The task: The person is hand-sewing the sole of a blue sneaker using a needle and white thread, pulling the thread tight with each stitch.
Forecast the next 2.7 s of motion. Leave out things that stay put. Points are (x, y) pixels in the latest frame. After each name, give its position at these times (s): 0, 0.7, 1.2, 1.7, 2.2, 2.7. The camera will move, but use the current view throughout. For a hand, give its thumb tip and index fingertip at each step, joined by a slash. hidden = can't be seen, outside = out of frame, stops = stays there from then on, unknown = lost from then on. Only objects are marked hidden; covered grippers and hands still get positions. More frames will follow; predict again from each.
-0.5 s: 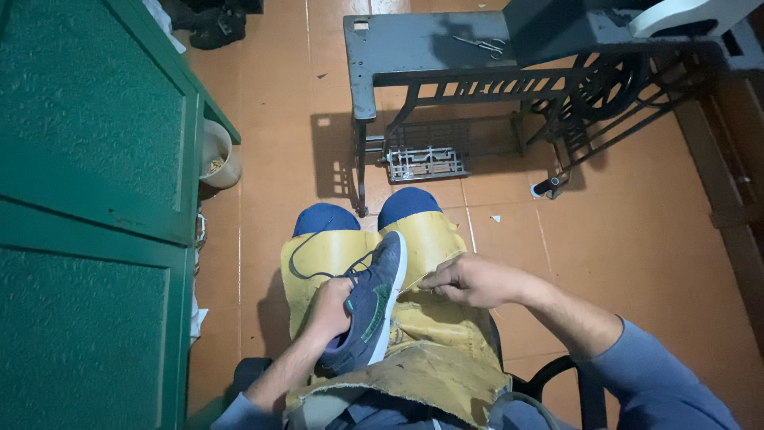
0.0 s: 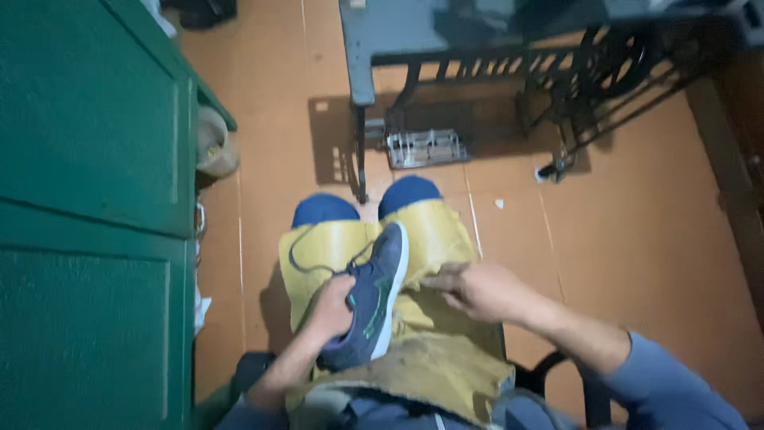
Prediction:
blue sneaker: (371, 296) (374, 288) (380, 283) (380, 289) (369, 296) (368, 288)
wooden-handled sewing needle: hidden (490, 273) (514, 274) (546, 260) (484, 292) (440, 254)
white thread: hidden (458, 238) (449, 247) (445, 262) (432, 258) (449, 243)
left hand: (352, 302)/(359, 299) (359, 304)/(351, 311) (361, 300)/(354, 306) (375, 299)/(375, 306) (354, 307)/(360, 308) (349, 300)/(345, 307)
right hand: (446, 302)/(426, 290) (430, 289)/(430, 287) (468, 293)/(455, 291) (472, 283)/(475, 282) (457, 304)/(459, 297) (392, 290)/(381, 281)

